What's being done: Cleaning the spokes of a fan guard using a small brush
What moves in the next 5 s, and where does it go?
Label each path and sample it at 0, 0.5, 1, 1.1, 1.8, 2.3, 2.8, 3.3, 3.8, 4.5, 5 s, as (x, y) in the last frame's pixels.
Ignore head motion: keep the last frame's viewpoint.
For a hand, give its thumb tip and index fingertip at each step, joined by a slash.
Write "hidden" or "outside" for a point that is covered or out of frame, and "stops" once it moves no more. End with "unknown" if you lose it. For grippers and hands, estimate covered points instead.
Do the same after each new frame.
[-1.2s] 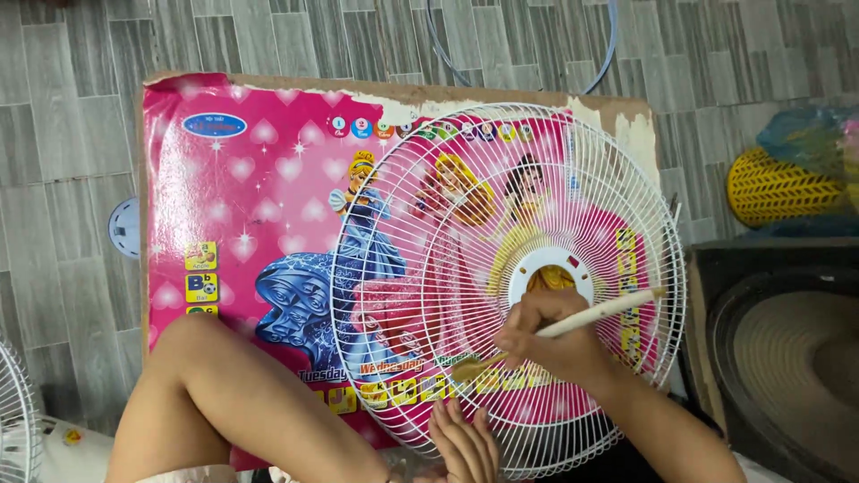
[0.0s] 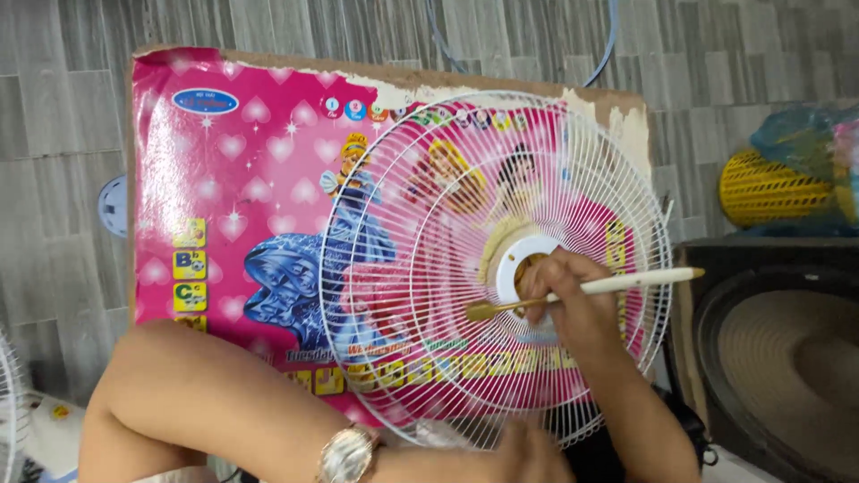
small white-handled paintbrush: (585, 288) (586, 285) (589, 282) (575, 286) (546, 321) (549, 324) (551, 299) (545, 311) (625, 284) (577, 315) (610, 303)
right hand: (548, 265)/(539, 295) (548, 263)/(535, 297) (544, 260)/(528, 286) (537, 271)/(523, 292) (481, 332)/(520, 338) (476, 325)/(515, 338) (488, 307)/(512, 320) (480, 316)/(498, 325) (546, 279)/(544, 299) (518, 301)/(530, 323) (522, 307)/(534, 327)

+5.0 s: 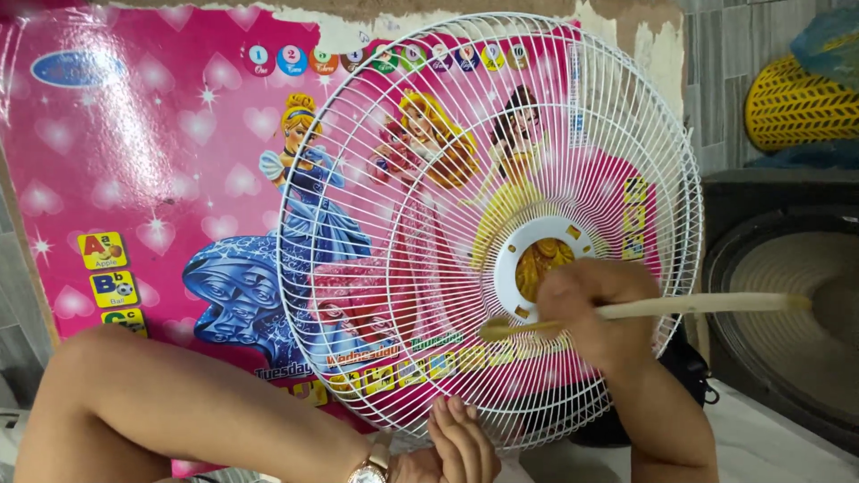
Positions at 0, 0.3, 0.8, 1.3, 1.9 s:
small white-handled paintbrush: (642, 309) (720, 352) (579, 425) (598, 361) (574, 317)
left hand: (462, 393)/(461, 403) (480, 405)/(464, 410) (473, 394)/(464, 404) (477, 403)/(468, 415) (513, 454)/(462, 419)
right hand: (533, 312)/(548, 337) (795, 353)/(754, 342) (511, 382)/(543, 406) (494, 353)/(543, 376) (486, 349)/(541, 354)

